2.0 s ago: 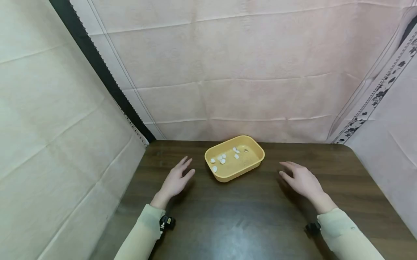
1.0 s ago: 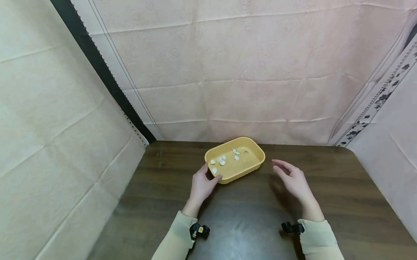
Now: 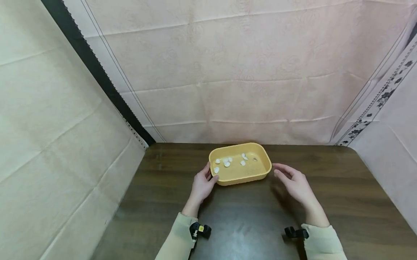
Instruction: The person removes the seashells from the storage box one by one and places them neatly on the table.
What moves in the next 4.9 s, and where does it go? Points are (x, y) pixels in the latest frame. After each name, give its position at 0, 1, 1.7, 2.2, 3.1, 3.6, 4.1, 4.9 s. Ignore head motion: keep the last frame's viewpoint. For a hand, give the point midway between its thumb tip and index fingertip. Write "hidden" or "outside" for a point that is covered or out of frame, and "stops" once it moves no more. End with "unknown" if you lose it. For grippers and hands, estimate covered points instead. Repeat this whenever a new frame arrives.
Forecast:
right hand: (273, 168) (249, 166) (223, 165) (220, 168) (220, 170) (219, 171) (220, 173) (226, 166)

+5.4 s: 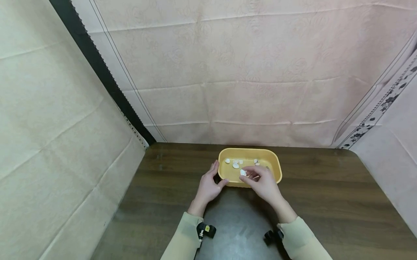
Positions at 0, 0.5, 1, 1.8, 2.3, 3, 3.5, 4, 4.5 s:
white seashell: (243, 173) (245, 197) (242, 202) stops
right hand: (240, 175) (241, 199) (239, 204) (238, 207) (239, 206) (240, 206) (243, 204) (249, 198) (250, 182)

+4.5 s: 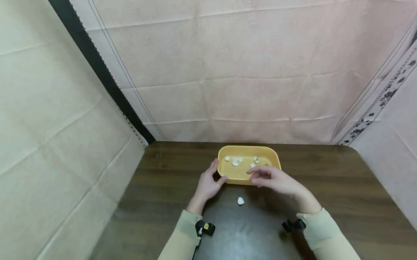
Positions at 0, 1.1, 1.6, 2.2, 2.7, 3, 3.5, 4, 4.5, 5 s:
white seashell: (235, 164) (235, 164) (235, 164) (234, 165) (234, 164) (234, 164) (235, 165) (237, 159) (241, 162) (251, 174)
right hand: (249, 179) (233, 164) (233, 165) (232, 166) (232, 166) (232, 166) (232, 166) (235, 161) (239, 165) (249, 177)

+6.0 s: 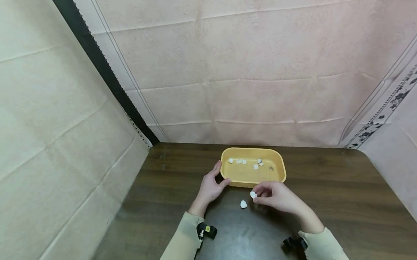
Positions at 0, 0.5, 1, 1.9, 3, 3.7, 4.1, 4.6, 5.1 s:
white seashell: (253, 194) (253, 203) (251, 204) stops
right hand: (252, 198) (252, 205) (251, 208) (250, 209) (250, 208) (251, 209) (252, 208) (254, 205) (255, 192)

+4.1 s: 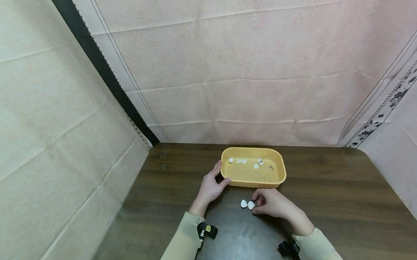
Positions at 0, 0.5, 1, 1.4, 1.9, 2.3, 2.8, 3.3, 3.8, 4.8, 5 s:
right hand: (252, 208) (254, 204) (256, 192) (254, 182) (252, 173) (246, 170) (231, 163) (228, 162) (229, 162) (229, 167) (228, 167)

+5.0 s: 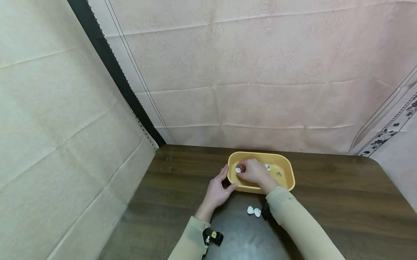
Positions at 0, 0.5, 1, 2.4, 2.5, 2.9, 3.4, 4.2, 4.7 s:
white seashell: (238, 170) (237, 170) (237, 168) (258, 177) (261, 179) (266, 190) (265, 202) (266, 211) (266, 211)
right hand: (235, 172) (235, 172) (235, 170) (256, 180) (258, 181) (263, 193) (262, 205) (263, 215) (263, 215)

